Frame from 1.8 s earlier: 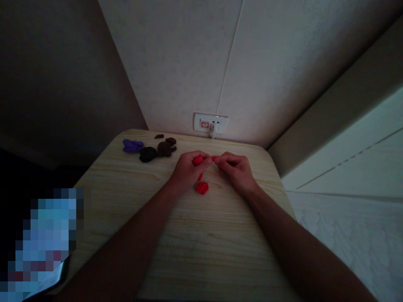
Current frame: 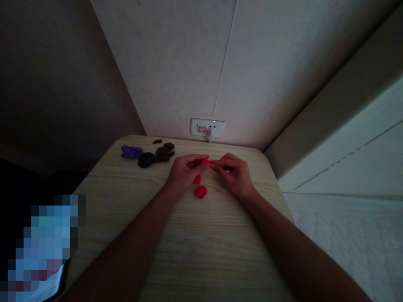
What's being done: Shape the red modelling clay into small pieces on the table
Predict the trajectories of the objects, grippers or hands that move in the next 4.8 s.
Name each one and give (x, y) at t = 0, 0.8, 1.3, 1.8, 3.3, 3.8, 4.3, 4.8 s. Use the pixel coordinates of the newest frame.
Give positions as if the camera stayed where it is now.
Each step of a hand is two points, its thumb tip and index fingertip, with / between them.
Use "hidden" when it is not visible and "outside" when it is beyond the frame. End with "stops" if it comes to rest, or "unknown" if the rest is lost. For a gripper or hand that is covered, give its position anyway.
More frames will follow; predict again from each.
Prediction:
red clay lump: (205, 162) (207, 161) (206, 163) (206, 165) (203, 154) stops
left hand: (212, 164)/(209, 157) (212, 165)/(206, 157) (213, 167)/(206, 160) (214, 169)/(207, 162) (206, 156)/(204, 149) (206, 155)/(204, 155) stops

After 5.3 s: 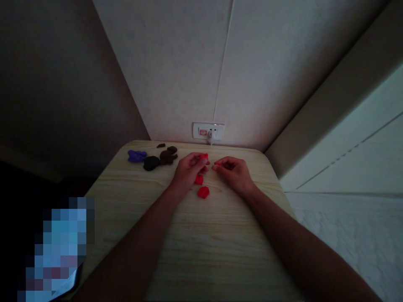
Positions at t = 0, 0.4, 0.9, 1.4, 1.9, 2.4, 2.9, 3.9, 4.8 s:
red clay lump: (204, 158) (203, 158) (209, 164) (207, 165) (207, 164) (205, 160) (205, 158) (205, 159) (208, 162)
left hand: (209, 159)/(207, 158) (209, 160)/(207, 158) (215, 168)/(212, 160) (215, 170)/(211, 161) (214, 169)/(211, 160) (211, 163)/(208, 157) (208, 158)/(209, 158) (210, 159)/(209, 159) (215, 167)/(212, 163)
right hand: (212, 168)/(215, 167) (214, 163)/(212, 161) (213, 165)/(213, 165) (211, 168)/(212, 167) (212, 166)/(213, 165) (215, 161)/(216, 164) (215, 163)/(214, 160) (215, 164)/(215, 165) (213, 166)/(214, 163)

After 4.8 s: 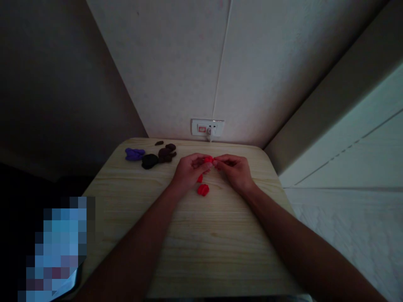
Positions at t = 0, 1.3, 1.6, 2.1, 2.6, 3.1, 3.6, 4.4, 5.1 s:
red clay lump: (208, 159) (207, 157) (208, 158) (208, 161) (208, 159) (198, 155) (198, 159) stops
left hand: (215, 164)/(212, 159) (212, 159)/(210, 157) (214, 162)/(211, 156) (216, 164)/(212, 160) (214, 160)/(212, 158) (201, 159)/(203, 154) (210, 164)/(203, 161) stops
right hand: (213, 163)/(214, 160) (214, 159)/(214, 158) (215, 159)/(214, 161) (212, 160)/(212, 164) (214, 159)/(214, 160) (213, 160)/(213, 161) (209, 166)/(208, 164) (209, 167)/(211, 170) (208, 166)/(210, 168)

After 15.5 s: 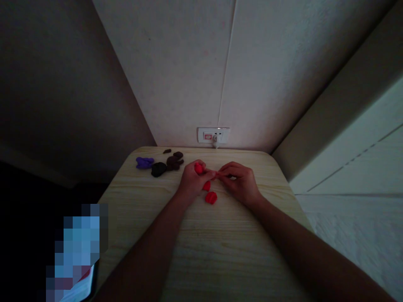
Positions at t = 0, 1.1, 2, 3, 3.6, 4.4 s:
red clay lump: (199, 169) (201, 165) (201, 167) (208, 165) (213, 163) (212, 165)
tiny red clay piece: (217, 174) (220, 168) (220, 172) (221, 170) (223, 163) (222, 167)
left hand: (220, 173)/(205, 171) (211, 171)/(208, 167) (212, 171)/(208, 168) (218, 167)/(215, 164) stops
right hand: (218, 176)/(217, 179) (221, 171)/(217, 168) (219, 171)/(221, 172) (219, 171)/(220, 171) (222, 166)/(219, 165) (221, 169)/(220, 166)

